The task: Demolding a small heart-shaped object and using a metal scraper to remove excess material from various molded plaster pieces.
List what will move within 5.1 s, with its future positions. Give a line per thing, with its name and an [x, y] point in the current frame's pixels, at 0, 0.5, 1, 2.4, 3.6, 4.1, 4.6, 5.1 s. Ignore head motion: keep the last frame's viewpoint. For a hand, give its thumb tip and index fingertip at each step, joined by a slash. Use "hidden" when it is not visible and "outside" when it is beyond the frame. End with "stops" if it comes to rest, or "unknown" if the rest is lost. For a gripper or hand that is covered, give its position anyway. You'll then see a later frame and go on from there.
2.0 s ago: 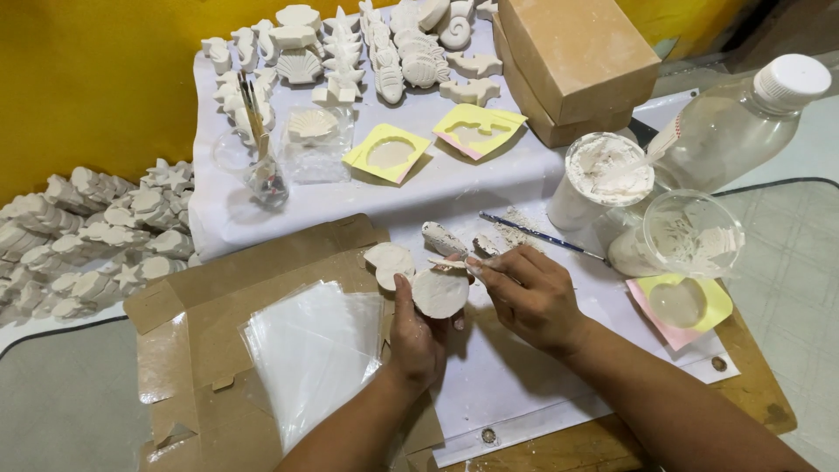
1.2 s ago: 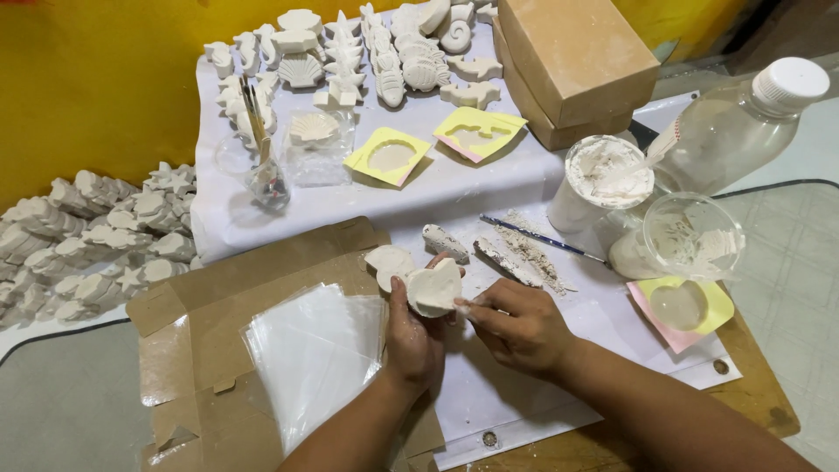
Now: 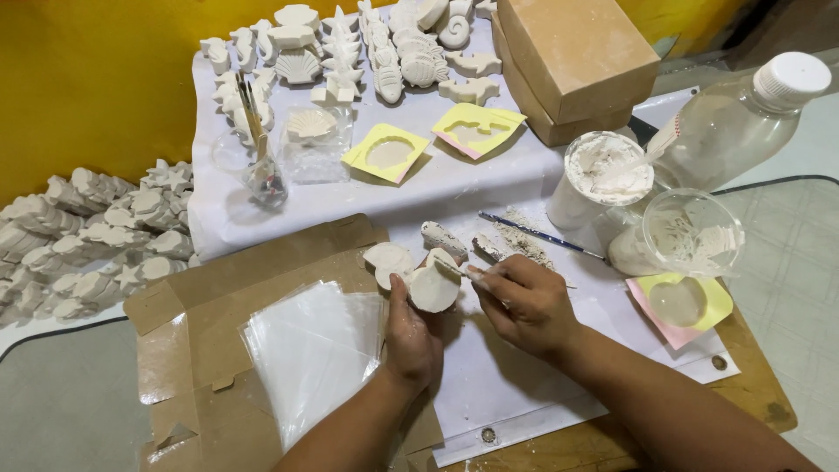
thin metal scraper: [468, 275] [468, 271] [473, 276] [479, 262] [482, 268] [460, 284] stops
left hand: [393, 276]/[436, 250] [406, 275]/[445, 250] [404, 273]/[448, 250] [423, 278]/[445, 248] [404, 275]/[438, 255] stops
right hand: [476, 285]/[470, 277] [477, 280]/[472, 274] [477, 286]/[476, 280] [490, 273]/[485, 259] [477, 277]/[488, 288] [473, 291]/[473, 288] [473, 293]/[470, 292] [468, 297]/[468, 295]

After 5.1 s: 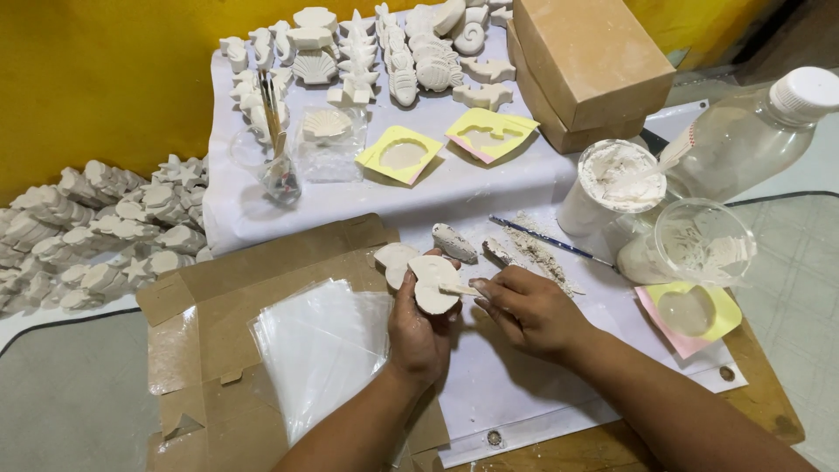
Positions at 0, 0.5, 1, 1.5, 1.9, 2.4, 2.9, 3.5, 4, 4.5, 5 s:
round white plaster piece: [435, 285] [435, 283] [438, 282] [439, 279] [440, 278] [441, 272] [444, 271] [446, 271] stops
left hand: [413, 277]/[441, 252] [409, 275]/[437, 248] [410, 272]/[439, 245] [405, 272]/[437, 246] [407, 271]/[444, 244] [417, 272]/[454, 249] [426, 277]/[441, 247] [433, 281]/[438, 243] stops
right hand: [480, 299]/[479, 297] [475, 305]/[473, 301] [479, 310]/[476, 305] [482, 312]/[473, 303] [483, 304]/[474, 289] [481, 307]/[480, 307] [481, 310]/[485, 317] [485, 295]/[484, 297] [484, 302]/[486, 309] [481, 315]/[485, 324] [486, 300]/[485, 314]

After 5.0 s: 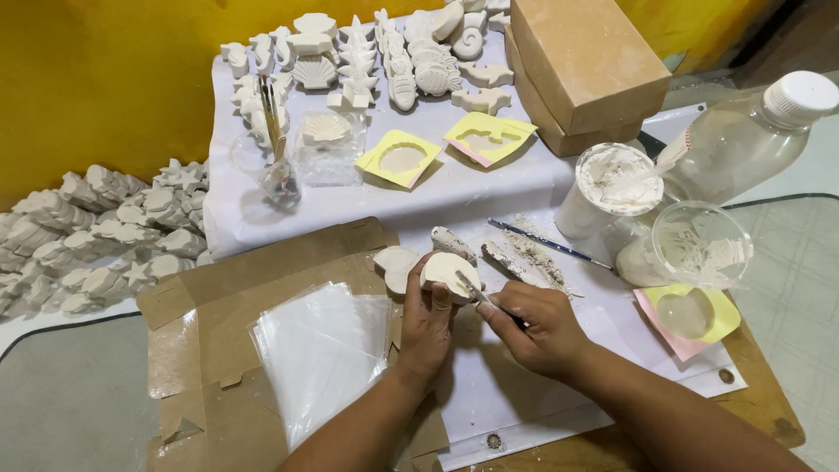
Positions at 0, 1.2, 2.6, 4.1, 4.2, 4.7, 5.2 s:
thin metal scraper: [485, 298] [492, 286] [484, 298] [497, 263] [491, 265] stops
left hand: [436, 285]/[434, 252] [436, 281]/[443, 241] [441, 284]/[445, 242] [440, 282]/[444, 241] [442, 284]/[444, 241] [438, 283]/[446, 243] [433, 281]/[456, 246]
right hand: [484, 303]/[483, 316] [492, 296]/[499, 310] [484, 308]/[498, 326] [504, 276]/[502, 273] [499, 278]/[494, 263] stops

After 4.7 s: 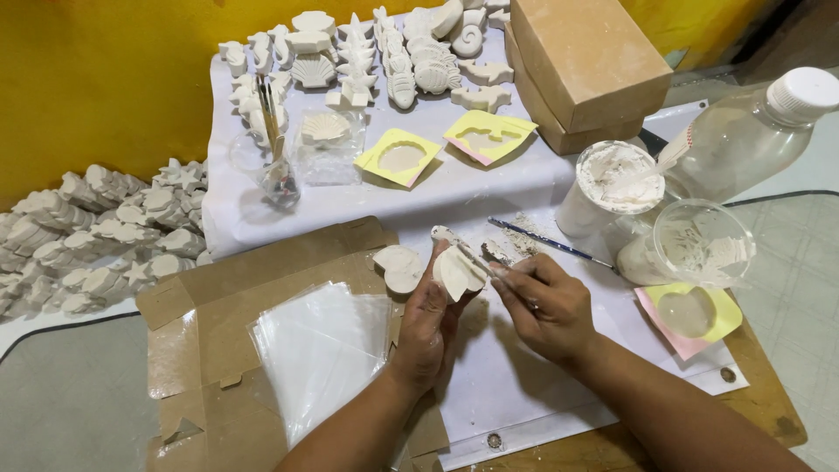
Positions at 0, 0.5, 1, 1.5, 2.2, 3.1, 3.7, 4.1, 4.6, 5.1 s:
round white plaster piece: [459, 273] [460, 277] [459, 278] [459, 280] [459, 289] [466, 302] [462, 301] [460, 302] [465, 301] [468, 308]
thin metal scraper: [486, 269] [489, 267] [477, 288] [470, 305] [503, 259] [467, 324] [472, 308] [467, 329] [476, 318] [490, 293]
left hand: [438, 282]/[446, 242] [434, 281]/[456, 245] [423, 280]/[466, 250] [416, 279]/[458, 249] [496, 334]/[463, 259] [481, 310]/[463, 257] [483, 309]/[461, 254] [477, 305]/[460, 258] [483, 302]/[466, 257] [487, 305]/[474, 263]
right hand: [497, 284]/[492, 272] [501, 279]/[493, 265] [494, 296]/[482, 281] [492, 312]/[481, 298] [516, 261]/[512, 259] [489, 322]/[480, 325] [486, 316]/[483, 318] [488, 330]/[485, 337] [486, 325]/[482, 317] [496, 298]/[495, 291]

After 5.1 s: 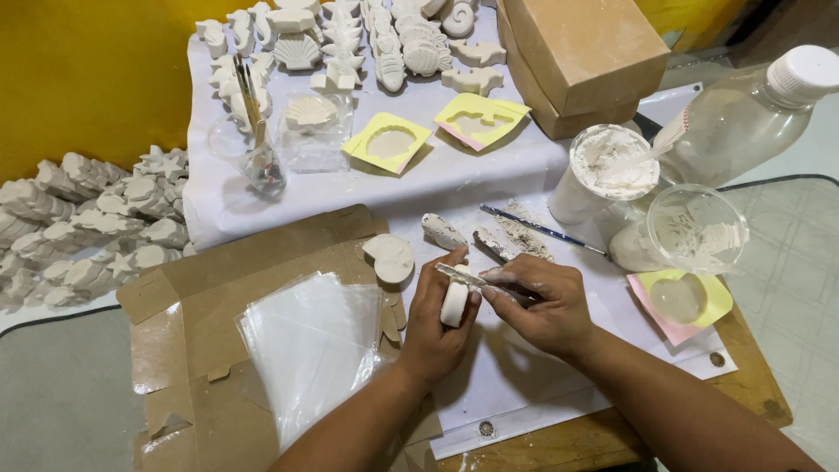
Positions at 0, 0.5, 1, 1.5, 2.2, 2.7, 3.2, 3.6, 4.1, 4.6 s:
round white plaster piece: [456, 298] [454, 293] [453, 287] [454, 288] [447, 284] [448, 284] [446, 283] [449, 279] [451, 276] [453, 272]
thin metal scraper: [478, 282] [483, 257] [490, 258] [485, 269] [475, 270] [471, 278] [472, 274] [477, 269] [473, 276] [485, 262]
left hand: [476, 294]/[463, 252] [475, 291]/[454, 258] [482, 292]/[464, 272] [480, 293]/[454, 283] [470, 286]/[445, 277] [466, 290]/[443, 279] [469, 286]/[450, 270] [469, 285]/[452, 268] [466, 288]/[444, 268] [462, 283]/[438, 263]
right hand: [485, 286]/[484, 280] [494, 270]/[491, 265] [495, 260]/[496, 256] [486, 281]/[493, 279] [485, 282]/[491, 280] [480, 288]/[485, 288] [481, 286]/[483, 290] [486, 280]/[487, 284] [479, 288]/[480, 292] [492, 277]/[492, 285]

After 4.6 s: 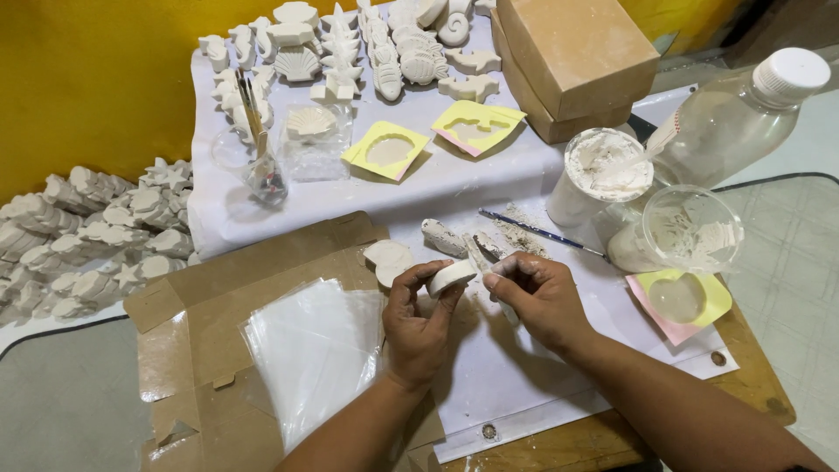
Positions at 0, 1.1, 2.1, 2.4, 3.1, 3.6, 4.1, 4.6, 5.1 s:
thin metal scraper: [482, 266] [483, 272] [470, 298] [485, 285] [464, 294] [467, 290] [460, 293] [472, 276] [476, 282]
right hand: [490, 281]/[491, 289] [489, 280]/[491, 284] [474, 314]/[477, 306] [482, 298]/[485, 283] [470, 311]/[472, 300] [469, 306]/[475, 298] [468, 304]/[473, 295] [472, 290]/[486, 281] [479, 297]/[489, 288]

